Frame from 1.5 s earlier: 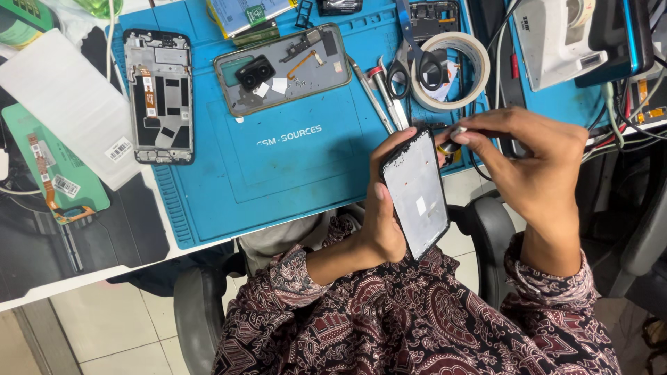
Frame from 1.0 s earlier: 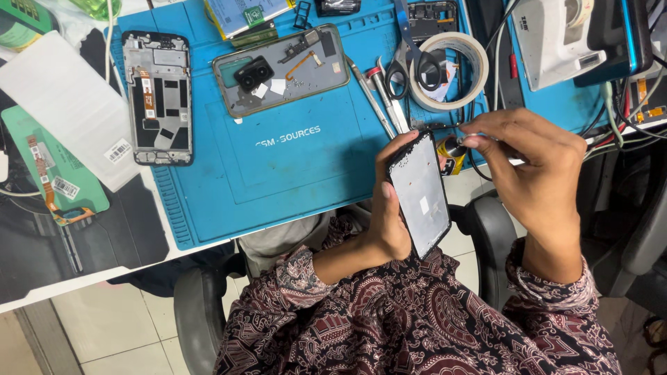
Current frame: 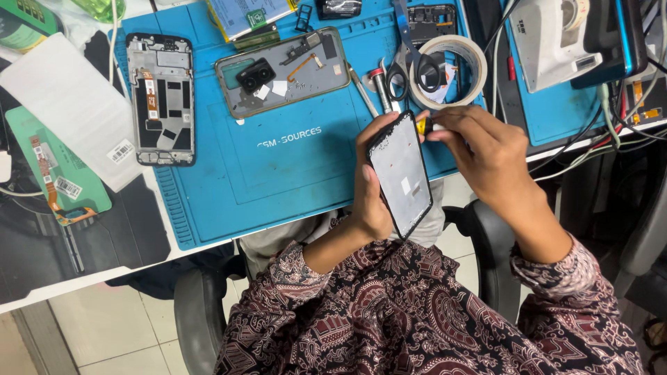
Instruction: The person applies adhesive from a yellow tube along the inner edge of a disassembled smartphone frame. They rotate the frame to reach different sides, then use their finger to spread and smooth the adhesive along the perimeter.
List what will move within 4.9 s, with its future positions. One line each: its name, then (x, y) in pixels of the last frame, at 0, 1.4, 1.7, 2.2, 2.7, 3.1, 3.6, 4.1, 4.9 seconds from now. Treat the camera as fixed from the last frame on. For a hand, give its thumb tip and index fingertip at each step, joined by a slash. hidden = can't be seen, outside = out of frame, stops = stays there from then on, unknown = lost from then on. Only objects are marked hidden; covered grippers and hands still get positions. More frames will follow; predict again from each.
silver phone frame with black rim: (400, 175) (405, 176) (377, 192) (298, 267) (286, 273) (283, 273) (276, 274) (262, 282) (269, 280)
yellow T-7000 adhesive tube: (423, 125) (437, 126) (450, 76) (416, 57) stops
left hand: (365, 168)/(393, 118) (366, 166)/(399, 114) (312, 161)/(373, 106) (234, 180)/(339, 183) (255, 179)/(337, 186) (258, 171)/(349, 185) (247, 172)/(349, 180) (209, 191)/(325, 182) (224, 213)/(327, 187)
right hand: (433, 130)/(438, 117) (453, 113)/(471, 131) (494, 49)/(502, 87) (427, 241)/(401, 133) (419, 286)/(347, 179) (431, 287)/(367, 188) (466, 311)/(392, 203) (430, 284)/(381, 156) (397, 289)/(361, 175)

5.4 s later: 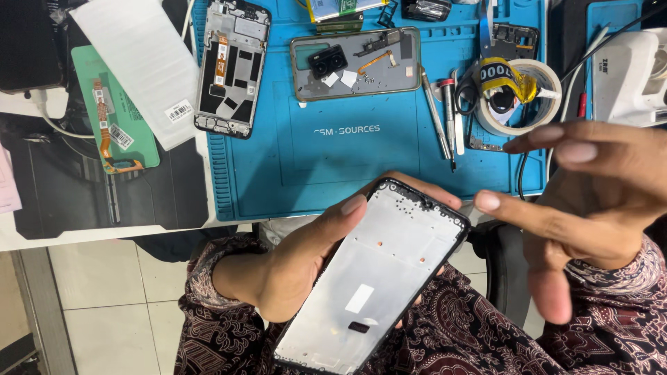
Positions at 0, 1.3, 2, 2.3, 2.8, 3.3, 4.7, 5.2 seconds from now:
silver phone frame with black rim: (371, 277) (369, 295) (368, 276) (372, 274) (381, 273) (372, 247) (369, 240) (361, 241)
left hand: (361, 192)/(443, 209) (361, 215)/(444, 225) (349, 208)/(429, 203) (348, 212)/(428, 200) (354, 215)/(437, 191) (342, 188)/(419, 169) (331, 192)/(409, 164) (324, 184)/(404, 161)
right hand: (514, 267)/(482, 197) (598, 336)/(491, 186) (479, 332)/(461, 208) (463, 343)/(450, 232) (506, 325)/(484, 210) (513, 340)/(457, 228) (478, 267)/(453, 174) (486, 307)/(441, 204)

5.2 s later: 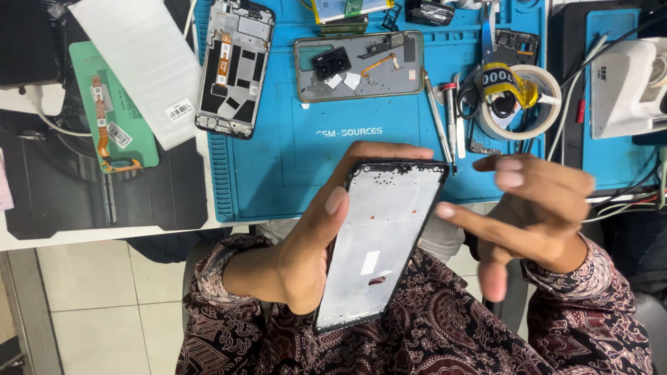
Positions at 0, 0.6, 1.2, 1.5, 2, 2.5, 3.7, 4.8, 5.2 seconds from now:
silver phone frame with black rim: (378, 245) (372, 228) (373, 221) (379, 222) (378, 196) (362, 174) (349, 162) (310, 172) (296, 183)
left hand: (344, 188)/(418, 165) (326, 169)/(400, 142) (321, 165)/(389, 128) (324, 166)/(396, 127) (318, 131)/(392, 97) (301, 112)/(376, 86) (266, 112)/(345, 71) (194, 189)/(262, 90) (181, 229)/(219, 123)
right hand: (498, 312)/(451, 208) (481, 329)/(430, 221) (494, 339)/(448, 225) (459, 319)/(419, 209) (463, 291)/(424, 173) (471, 326)/(419, 220) (457, 326)/(475, 240) (456, 323)/(495, 242) (463, 314)/(514, 234)

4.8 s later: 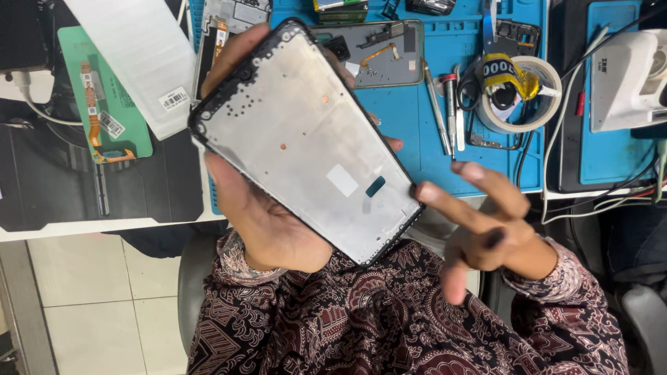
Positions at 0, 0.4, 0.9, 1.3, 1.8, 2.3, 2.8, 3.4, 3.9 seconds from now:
silver phone frame with black rim: (311, 149) (296, 162) (298, 182) (295, 198) (291, 196) (288, 191) (287, 197) (288, 192) (294, 216)
left hand: (190, 162)/(261, 65) (177, 207)/(216, 98) (176, 154)/(264, 113) (161, 187)/(238, 118) (156, 192)/(226, 116) (151, 189)/(215, 110) (149, 190)/(204, 110) (144, 191)/(188, 109) (138, 227)/(161, 132)
right hand: (454, 308)/(497, 224) (462, 300)/(516, 217) (462, 297)/(513, 221) (451, 327)/(482, 259) (442, 303)/(472, 239) (446, 275)/(506, 206) (468, 269)/(533, 190) (464, 334)/(479, 255) (422, 306)/(456, 235)

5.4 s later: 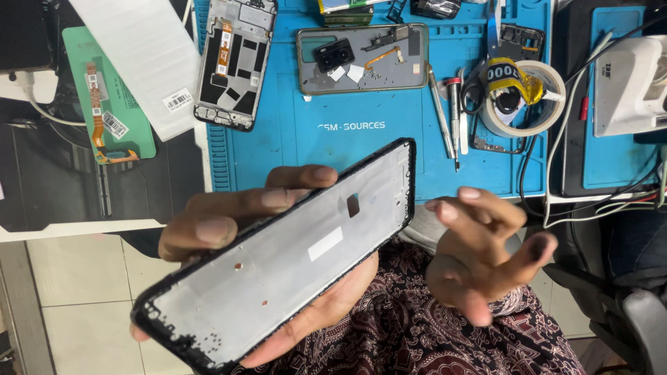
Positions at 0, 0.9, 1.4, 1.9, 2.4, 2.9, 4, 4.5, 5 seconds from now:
silver phone frame with black rim: (287, 260) (363, 190) (539, 195) (521, 193) (427, 109) (341, 112) (296, 168) (278, 176) (296, 192)
left hand: (150, 314)/(221, 204) (276, 264)/(237, 185) (409, 247)/(429, 150) (382, 104)/(482, 116) (375, 151)/(442, 96) (322, 222)/(348, 196) (344, 282)/(333, 118) (332, 278)/(328, 133) (334, 276)/(327, 137)
right hand: (481, 319)/(539, 231) (418, 228)/(656, 187) (581, 252)/(582, 190) (565, 239)/outside (526, 223)/outside (447, 295)/(552, 277) (563, 321)/(536, 200) (489, 321)/(542, 239) (453, 326)/(510, 263)

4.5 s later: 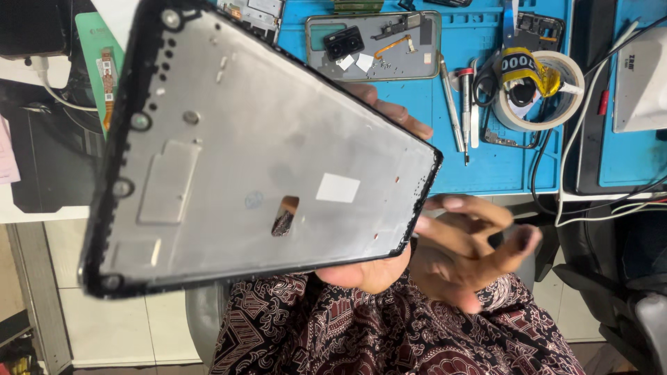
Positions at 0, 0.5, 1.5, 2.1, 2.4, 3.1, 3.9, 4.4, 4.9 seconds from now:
silver phone frame with black rim: (271, 161) (288, 177) (301, 175) (297, 166) (302, 156) (295, 132) (345, 87) (404, 91) (451, 105)
left hand: (320, 263)/(323, 121) (322, 262)/(321, 124) (326, 250)/(318, 130) (330, 242)/(322, 128) (325, 219)/(352, 106) (303, 232)/(347, 79) (297, 165)/(381, 62) (326, 135)/(413, 84) (378, 98)/(440, 85)
right hand: (479, 314)/(537, 234) (444, 318)/(501, 257) (446, 300)/(496, 247) (473, 298)/(531, 244) (478, 319)/(537, 267) (571, 271)/(579, 175) (433, 230)/(456, 177) (437, 246)/(438, 197) (464, 331)/(591, 307)

